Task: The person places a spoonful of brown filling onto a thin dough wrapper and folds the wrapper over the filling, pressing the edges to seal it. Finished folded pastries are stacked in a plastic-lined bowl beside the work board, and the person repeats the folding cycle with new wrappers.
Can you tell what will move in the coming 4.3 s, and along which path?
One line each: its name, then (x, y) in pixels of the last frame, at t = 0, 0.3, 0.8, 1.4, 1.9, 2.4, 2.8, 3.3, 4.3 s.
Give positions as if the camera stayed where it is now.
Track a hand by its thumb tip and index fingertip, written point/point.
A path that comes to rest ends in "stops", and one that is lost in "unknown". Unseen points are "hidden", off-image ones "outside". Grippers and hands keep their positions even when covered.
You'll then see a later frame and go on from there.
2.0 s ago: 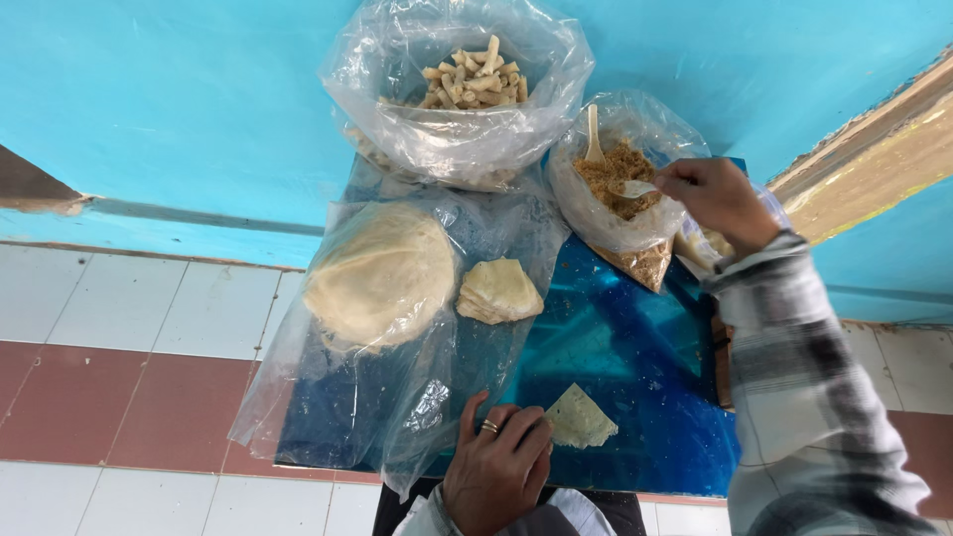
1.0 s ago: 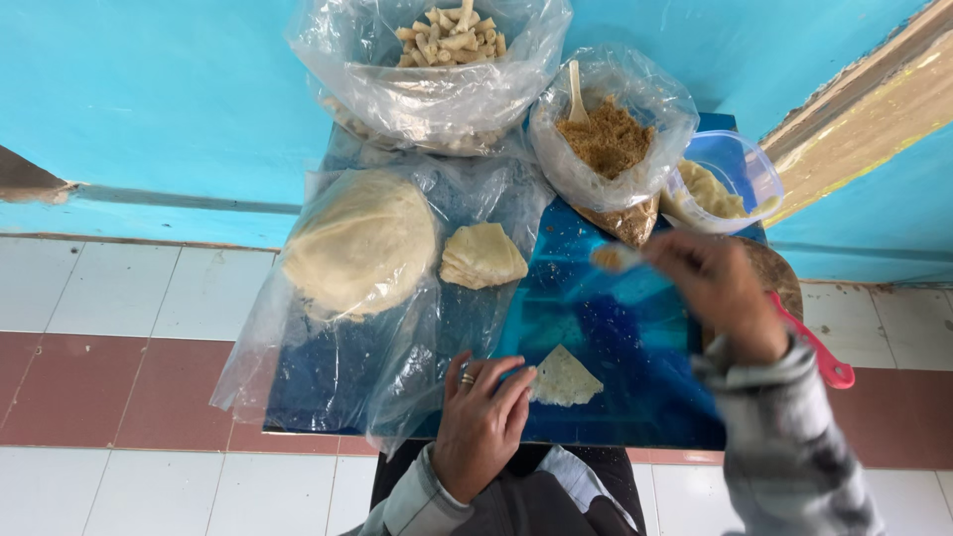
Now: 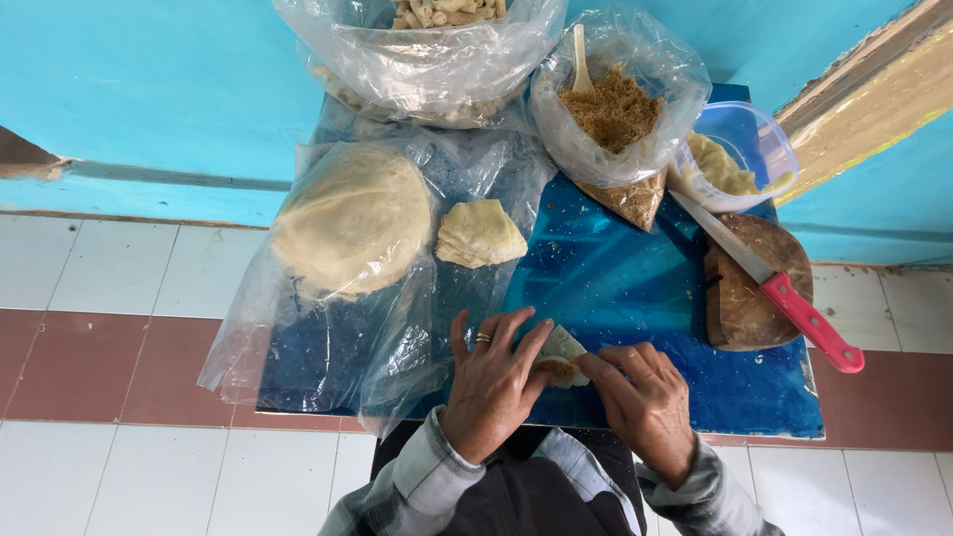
small clear plastic spoon: (573, 363) (592, 350) (626, 120) stops
left hand: (552, 377)/(547, 324) (545, 385)/(539, 339) (531, 372)/(526, 372) (541, 386)/(547, 349) (544, 384)/(545, 376) (547, 362)/(545, 356) (546, 351)/(545, 335) (541, 361)/(545, 362) (546, 368)/(553, 341)
right hand: (599, 374)/(587, 356) (639, 357)/(629, 345) (633, 238)/(653, 242) (585, 380)/(593, 363) (565, 398)/(571, 363) (560, 365)/(569, 350) (565, 381)/(559, 363) (567, 360)/(565, 351) (568, 357)/(567, 342)

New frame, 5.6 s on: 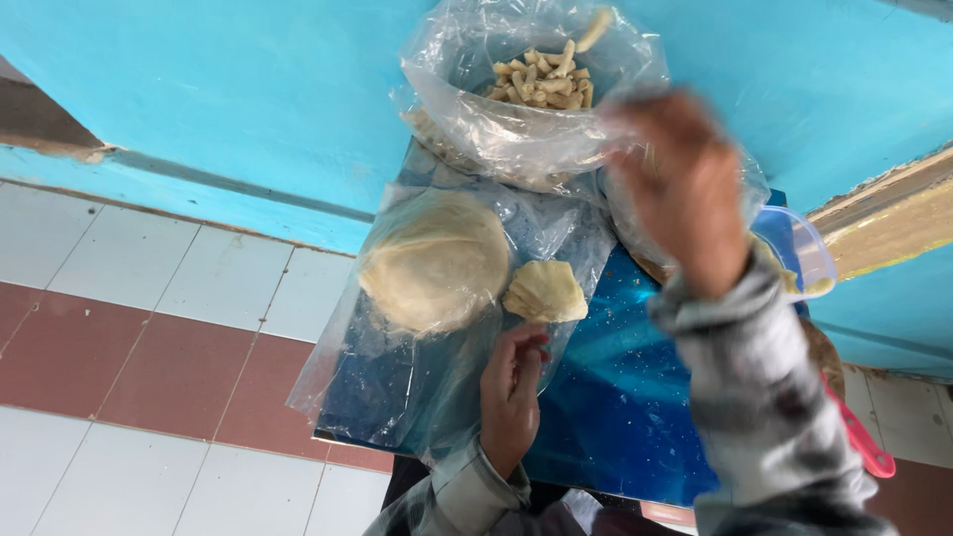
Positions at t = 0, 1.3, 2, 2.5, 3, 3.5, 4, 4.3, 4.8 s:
left hand: (534, 351)/(543, 333) (572, 435)/(585, 417) (587, 457)/(599, 426) (590, 464)/(596, 427) (589, 468)/(595, 429) (588, 467)/(592, 437) (586, 476)/(587, 445) (590, 477)/(591, 444) (572, 421)/(562, 408)
right hand: (612, 159)/(614, 137) (640, 430)/(624, 400) (726, 297)/(743, 281) (649, 419)/(609, 382) (646, 411)/(612, 375) (653, 443)/(613, 406) (665, 216)/(687, 218) (702, 197)/(704, 207) (669, 203)/(663, 197)

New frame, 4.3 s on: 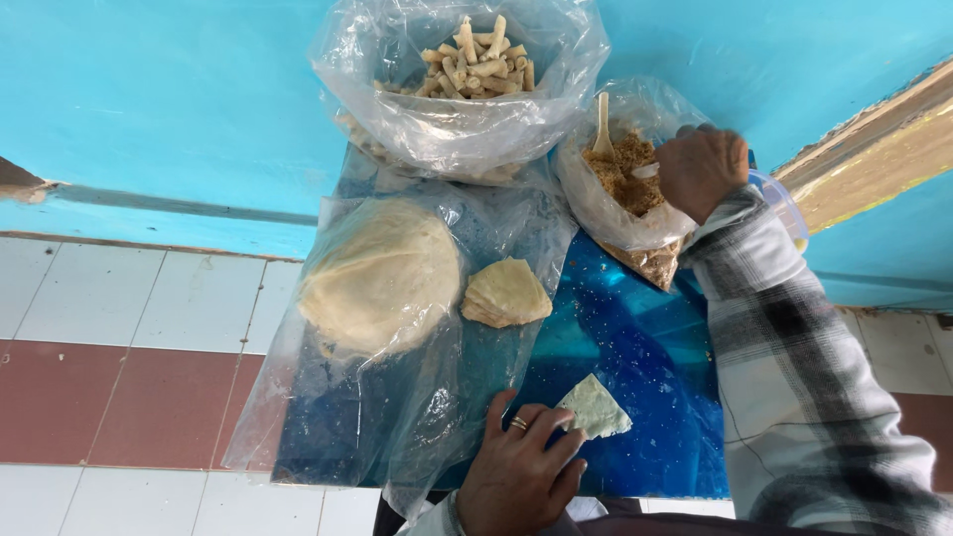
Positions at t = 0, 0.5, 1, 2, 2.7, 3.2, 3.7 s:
small clear plastic spoon: (648, 171) (629, 183) (652, 176) (599, 397) (653, 148) (652, 158) (652, 158)
left hand: (580, 470)/(577, 437) (555, 415)/(544, 404) (557, 412)/(543, 405) (576, 411)/(565, 337) (550, 412)/(544, 403) (548, 402)/(540, 405) (572, 423)/(572, 395)
right hand: (670, 162)/(673, 173) (635, 173)/(629, 167) (679, 174)/(671, 167) (621, 397)/(613, 383) (679, 147)/(674, 128) (608, 413)/(619, 406) (596, 415)/(609, 400)

